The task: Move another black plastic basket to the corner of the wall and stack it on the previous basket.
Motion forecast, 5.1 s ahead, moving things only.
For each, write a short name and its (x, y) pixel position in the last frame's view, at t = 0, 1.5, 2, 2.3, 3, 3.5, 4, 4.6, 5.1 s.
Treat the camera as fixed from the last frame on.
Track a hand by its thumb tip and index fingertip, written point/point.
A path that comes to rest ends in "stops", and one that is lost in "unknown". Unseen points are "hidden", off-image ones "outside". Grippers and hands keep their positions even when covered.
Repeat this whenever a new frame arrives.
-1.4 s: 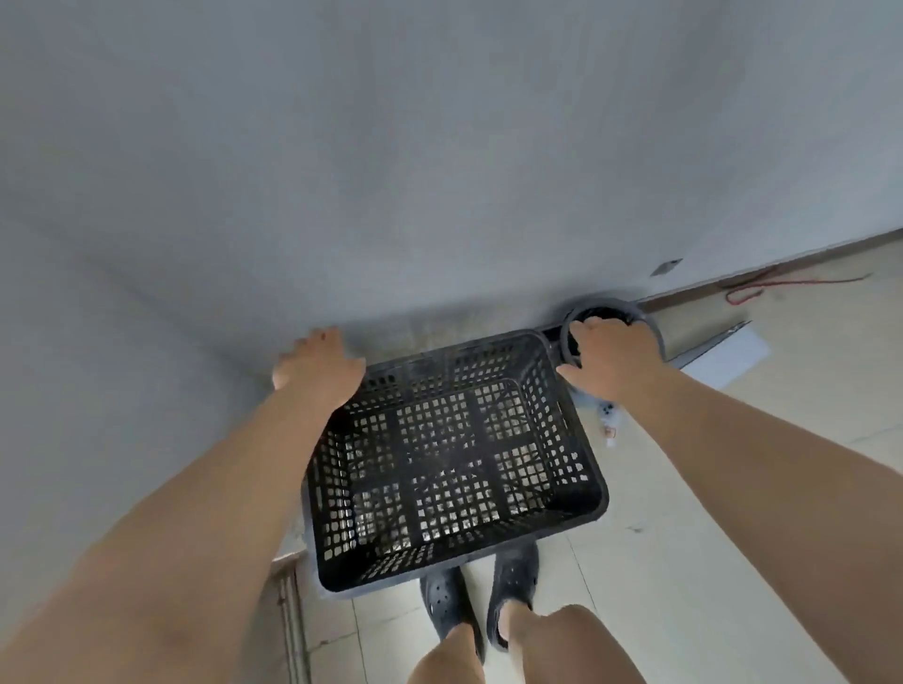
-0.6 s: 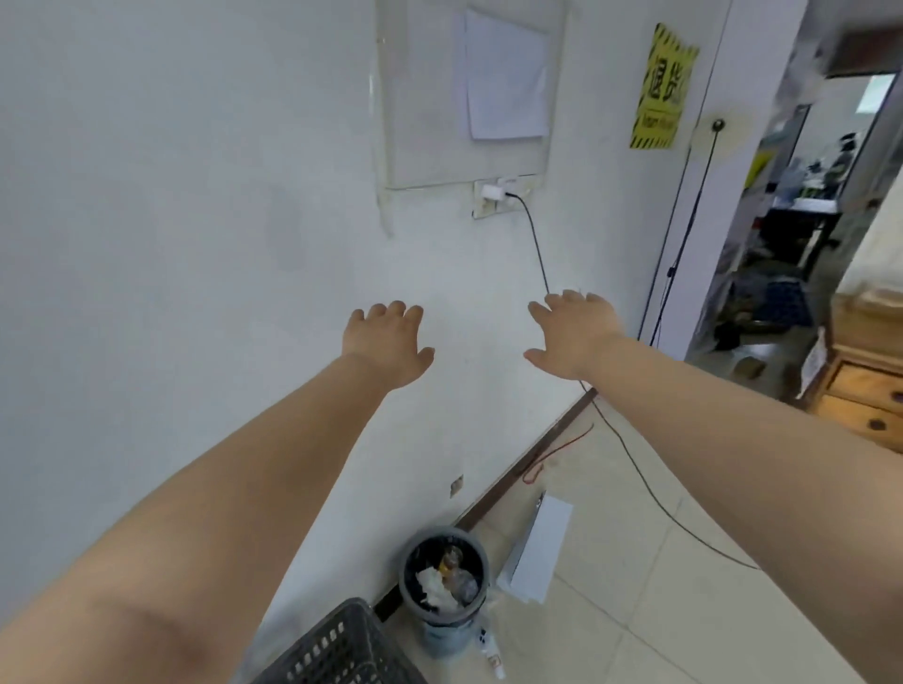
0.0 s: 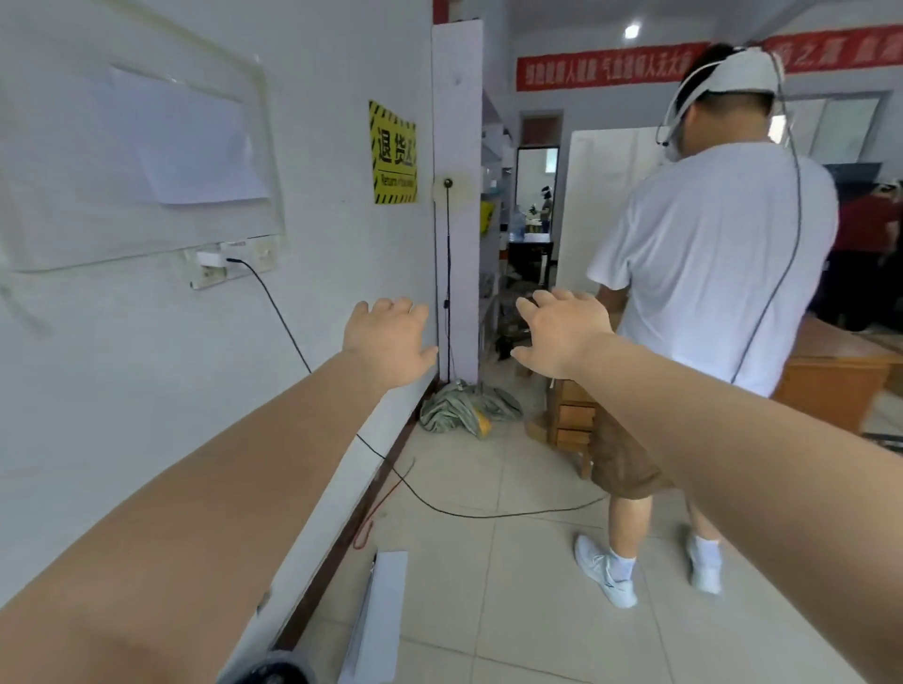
left hand: (432, 341)/(420, 306) outside outside outside outside outside outside outside outside
right hand: (508, 341)/(518, 293) outside outside outside unknown

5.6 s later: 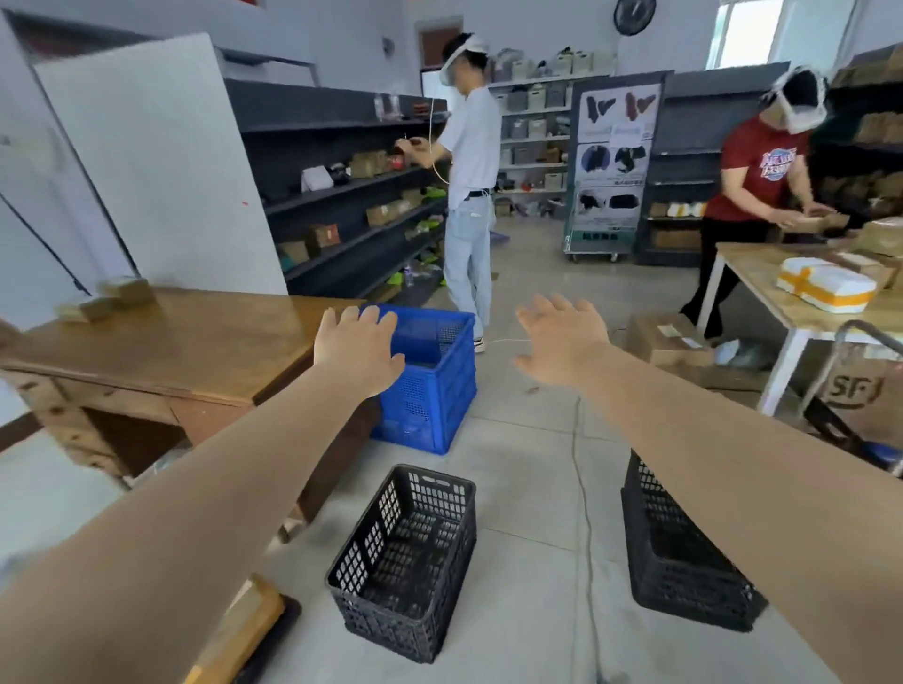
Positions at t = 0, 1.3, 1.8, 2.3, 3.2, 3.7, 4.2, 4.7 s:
black plastic basket with grid base: (406, 561) (406, 561) (406, 561) (412, 570) (405, 541) (361, 567) outside outside
left hand: (404, 348)/(391, 308) (348, 417)/(329, 418) (366, 545)/(343, 547) (354, 604)/(359, 606) (335, 568)/(354, 563) (322, 622)/(346, 609) outside unknown
right hand: (512, 353)/(518, 304) (406, 380)/(392, 369) (421, 469)/(406, 459) (420, 481)/(427, 483) (398, 422)/(416, 440) (336, 411)/(363, 436) (236, 530)/(284, 555) outside

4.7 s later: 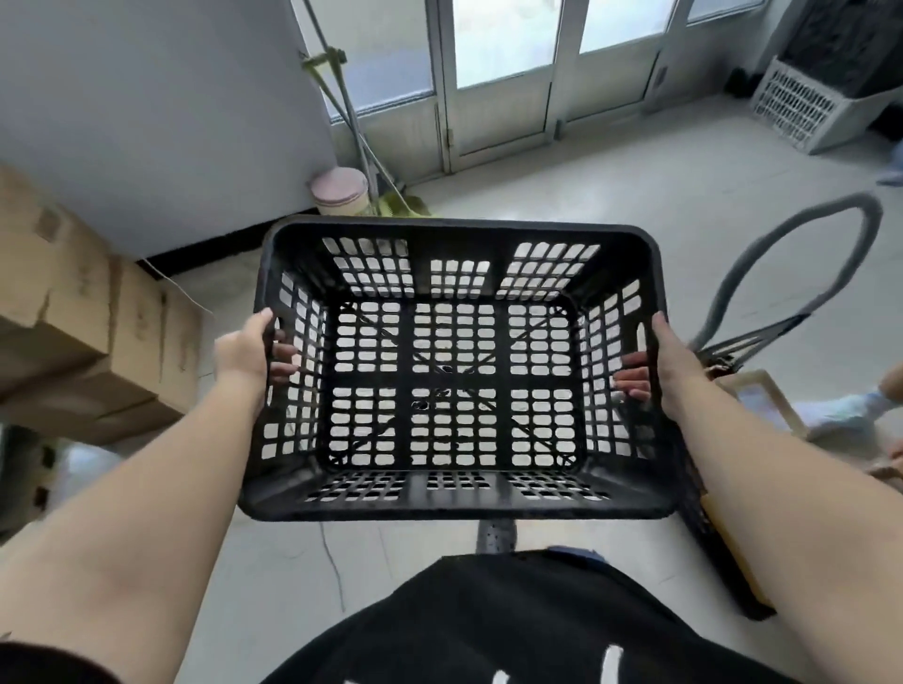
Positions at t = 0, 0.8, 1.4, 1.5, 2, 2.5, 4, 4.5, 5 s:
black plastic basket with grid base: (459, 371) (451, 131) (522, 48) (534, 39) (594, 6) outside outside outside outside
left hand: (267, 309)/(285, 337) (326, 90)/(338, 109) (425, 1)/(431, 24) outside/(447, 15) outside outside outside outside outside
right hand: (653, 311)/(618, 365) (591, 98)/(565, 142) (640, 36)/(613, 70) (651, 28)/(623, 61) outside/(674, 34) outside outside outside outside

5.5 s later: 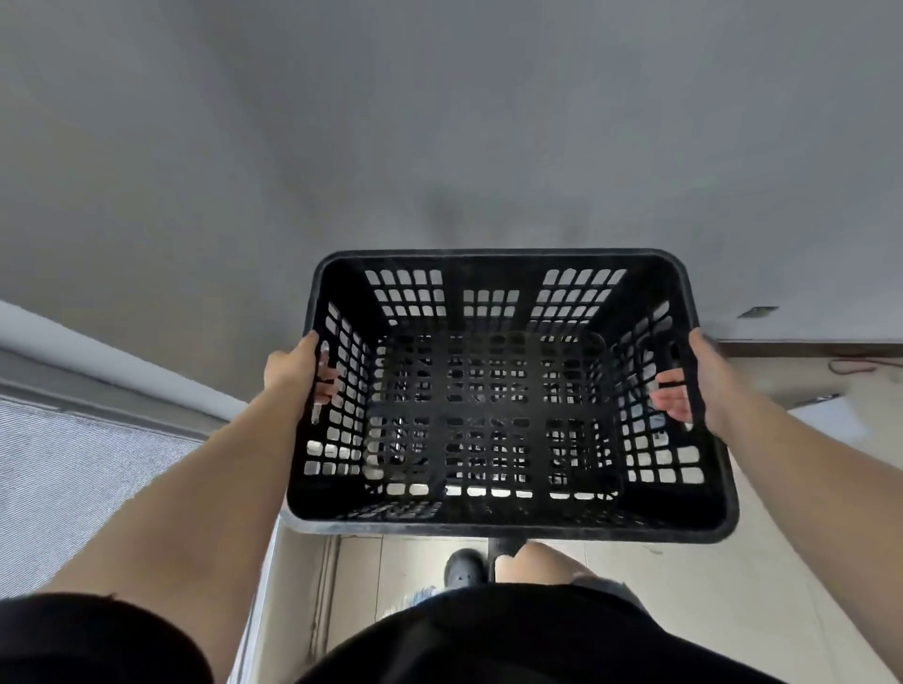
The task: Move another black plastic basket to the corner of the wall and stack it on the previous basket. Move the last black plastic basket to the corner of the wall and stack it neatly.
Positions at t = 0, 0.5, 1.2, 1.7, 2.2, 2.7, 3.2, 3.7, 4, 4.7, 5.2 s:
black plastic basket with grid base: (504, 395) (515, 358) (513, 358) (520, 358) (515, 361) (491, 381) (491, 381) (491, 381) (491, 381) hidden hidden
left hand: (317, 334)/(327, 361) (347, 311)/(358, 334) (352, 311)/(367, 335) (358, 311)/(372, 337) (355, 315)/(369, 337) (408, 271)/(397, 237) (634, 122)/(654, 44) outside unknown
right hand: (689, 329)/(656, 386) (672, 306)/(645, 360) (680, 319)/(656, 361) (684, 318)/(658, 359) (681, 325)/(665, 362) (629, 324)/(655, 290) (857, 256)/outside unknown

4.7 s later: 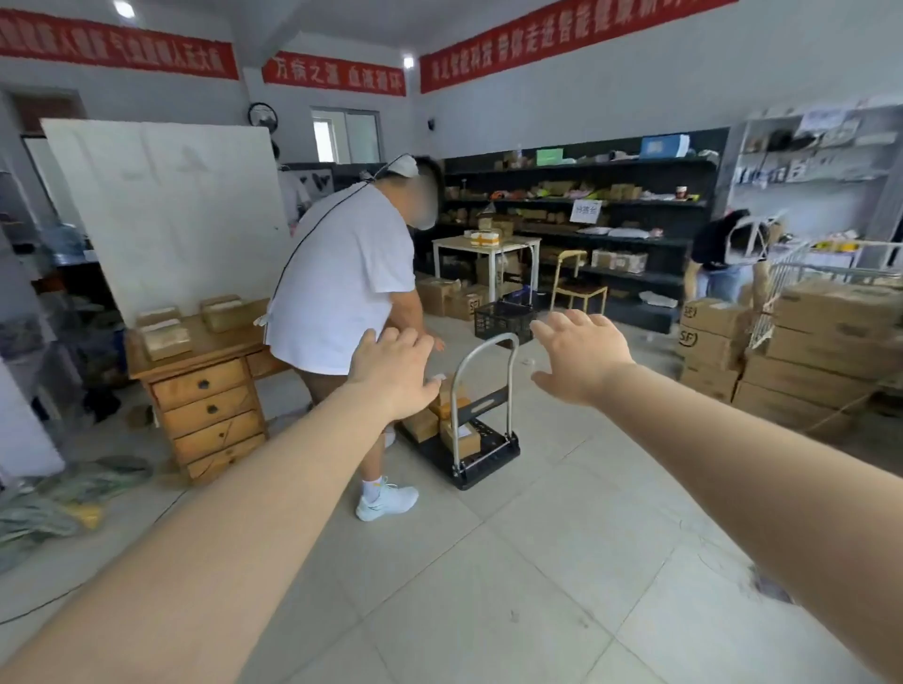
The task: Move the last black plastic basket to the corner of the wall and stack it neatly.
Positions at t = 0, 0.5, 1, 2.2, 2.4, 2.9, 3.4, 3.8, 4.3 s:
left hand: (440, 372)/(428, 334) (543, 295)/(538, 270) (610, 260)/(603, 241) (603, 229)/(596, 223) (598, 227)/(590, 220) (568, 222)/(562, 218) (541, 222)/(536, 218) (521, 221)/(515, 216) (499, 223)/(496, 218)
right hand: (526, 368)/(530, 317) (605, 312)/(618, 283) (666, 264)/(675, 243) (642, 225)/(642, 213) (634, 223)/(632, 212) (597, 221)/(597, 212) (564, 221)/(563, 213) (543, 220)/(542, 214) (522, 222)/(522, 216)

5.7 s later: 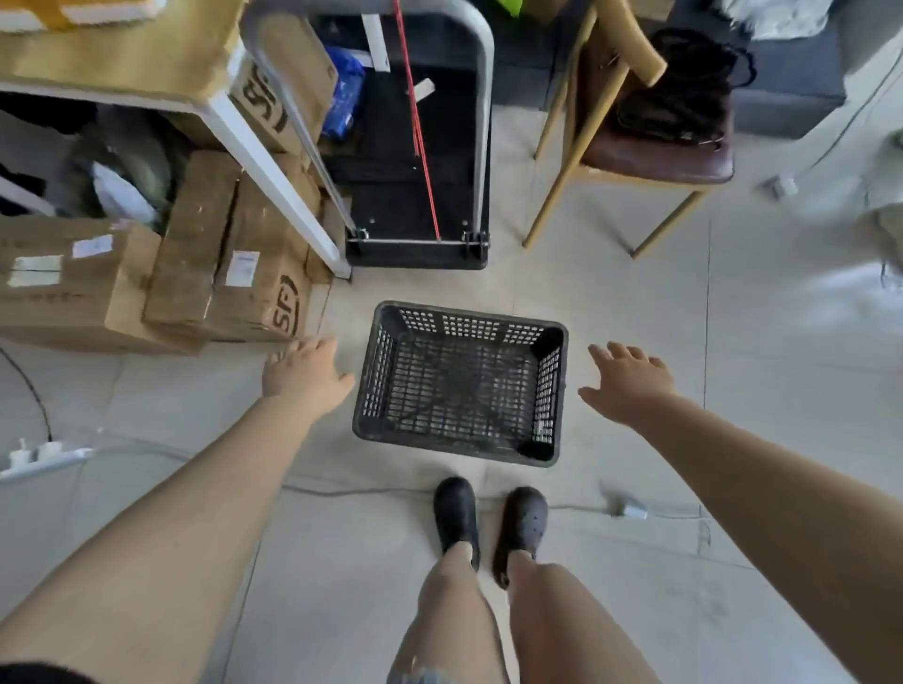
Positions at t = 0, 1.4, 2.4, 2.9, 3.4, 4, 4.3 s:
black plastic basket with star-ribbed base: (461, 382) (470, 414) (677, 520) outside outside outside outside
left hand: (350, 368)/(330, 337) (374, 386)/(374, 393) (540, 392)/(533, 411) outside outside outside outside
right hand: (581, 383)/(592, 339) (580, 382)/(566, 403) outside outside outside outside unknown

